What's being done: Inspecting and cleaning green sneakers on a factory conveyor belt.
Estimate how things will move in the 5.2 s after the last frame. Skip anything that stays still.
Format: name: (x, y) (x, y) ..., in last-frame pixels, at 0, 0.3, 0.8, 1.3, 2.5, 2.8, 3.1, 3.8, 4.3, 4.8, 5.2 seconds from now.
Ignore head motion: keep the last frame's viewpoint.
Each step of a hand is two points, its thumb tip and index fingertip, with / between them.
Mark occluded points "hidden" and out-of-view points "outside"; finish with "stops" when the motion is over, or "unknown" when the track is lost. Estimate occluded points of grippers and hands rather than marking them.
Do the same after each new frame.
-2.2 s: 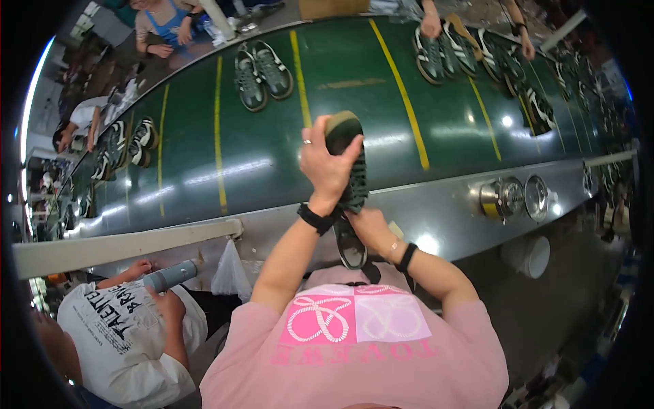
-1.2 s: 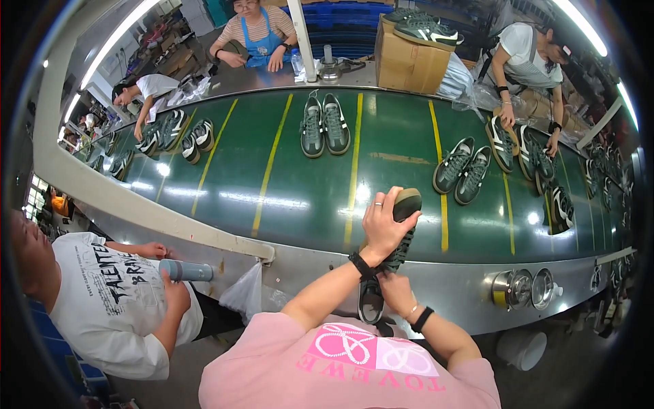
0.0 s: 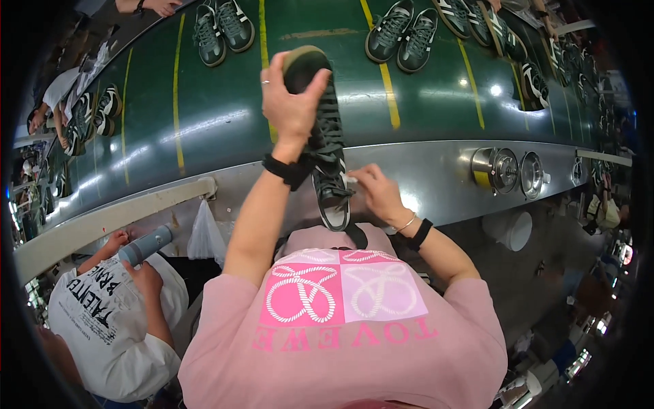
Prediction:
green sneaker with white stripes: (319, 115) (265, 142) (281, 169) (280, 169) (282, 166) (285, 168) (295, 169) (291, 163) (274, 164) (277, 157) (249, 105)
green sneaker with white stripes: (331, 186) (331, 186) (328, 176) (328, 178) (329, 175) (331, 173) (330, 167) (327, 161) (305, 163) (314, 162) (283, 103)
small white cleaning cloth: (348, 181) (397, 174) (405, 184) stops
left hand: (325, 73)/(288, 53) (241, 95)/(234, 93) (282, 167)/(271, 147) (281, 190)/(276, 182) (285, 201)/(269, 183) (283, 196)/(265, 173) (290, 183)/(277, 166) (273, 161)/(271, 158) (267, 186)/(258, 168) (306, 191)/(294, 163) (269, 129)/(258, 104)
right hand: (362, 184)/(352, 174) (401, 181)/(400, 170) (343, 200)/(344, 176) (339, 198)/(341, 188) (338, 210)/(343, 195) (344, 196)/(350, 169) (338, 174)/(350, 155) (336, 151)/(343, 145) (317, 187)/(325, 159) (338, 180)/(335, 165) (343, 164)/(337, 159)

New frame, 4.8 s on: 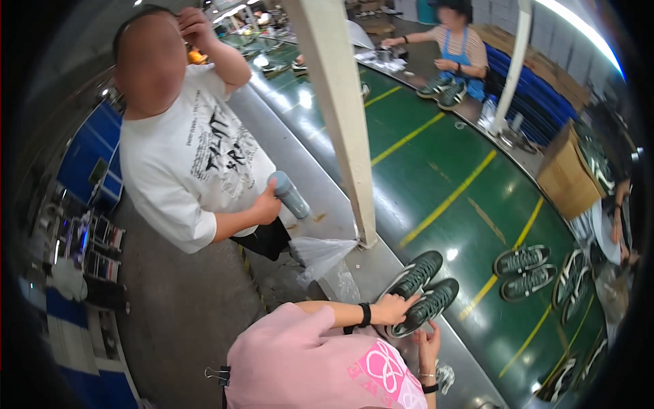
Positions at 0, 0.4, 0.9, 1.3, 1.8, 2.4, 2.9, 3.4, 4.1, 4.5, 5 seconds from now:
green sneaker with white stripes: (413, 278) (442, 236) (446, 179) stops
green sneaker with white stripes: (425, 307) (458, 260) (460, 198) stops
green sneaker with white stripes: (521, 260) (521, 260) (521, 260) (521, 260) (513, 255) (513, 259) (489, 271) (427, 299) (406, 289) (408, 287) (424, 261)
green sneaker with white stripes: (528, 282) (528, 282) (528, 282) (528, 282) (519, 277) (516, 286) (470, 302) (440, 327) (431, 327) stops
small white cleaning cloth: (445, 376) (445, 376) hidden hidden hidden hidden hidden hidden (440, 371) (443, 367) (444, 361)
left hand: (402, 314)/(418, 294) (437, 263)/(449, 244) (443, 281)/(448, 274) (418, 315)/(423, 310) (424, 312)/(421, 310) (419, 319)/(423, 311) (434, 278)/(434, 272) (424, 309)/(427, 289) (437, 265)/(430, 251) (439, 265)/(436, 254) (458, 232)/(456, 229)
right hand: (421, 330)/(428, 321) (433, 326)/(433, 320) (468, 314)/(472, 306) (527, 281)/(541, 268) (524, 265)/(534, 250) (525, 278)/(531, 272) (486, 305)/(487, 304) (416, 342)/(413, 336) (428, 374)/(449, 374) (430, 366)/(448, 360) (436, 362)/(448, 352)

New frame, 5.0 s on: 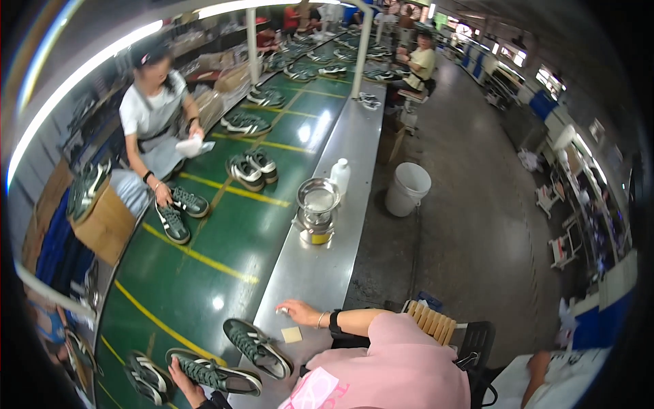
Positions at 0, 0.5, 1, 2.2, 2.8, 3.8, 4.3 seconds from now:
green sneaker with white stripes: (213, 373) (195, 332) (202, 330) (206, 321) (204, 317) (217, 308) (222, 306)
small white cleaning cloth: (283, 310) (291, 315) (309, 222) (310, 194) (262, 277) hidden hidden
left hand: (172, 358)/(173, 354) (156, 312)/(153, 311) (173, 309)/(157, 310) (176, 301)/(158, 304) (172, 294)/(160, 298) (194, 289)/(174, 295) (199, 286)/(177, 292)
right hand: (290, 311)/(276, 307) (293, 317)/(284, 311) (318, 229)/(310, 217) (315, 193)/(314, 193) (273, 276)/(261, 273) (256, 333)/(256, 330) (258, 333)/(257, 329)

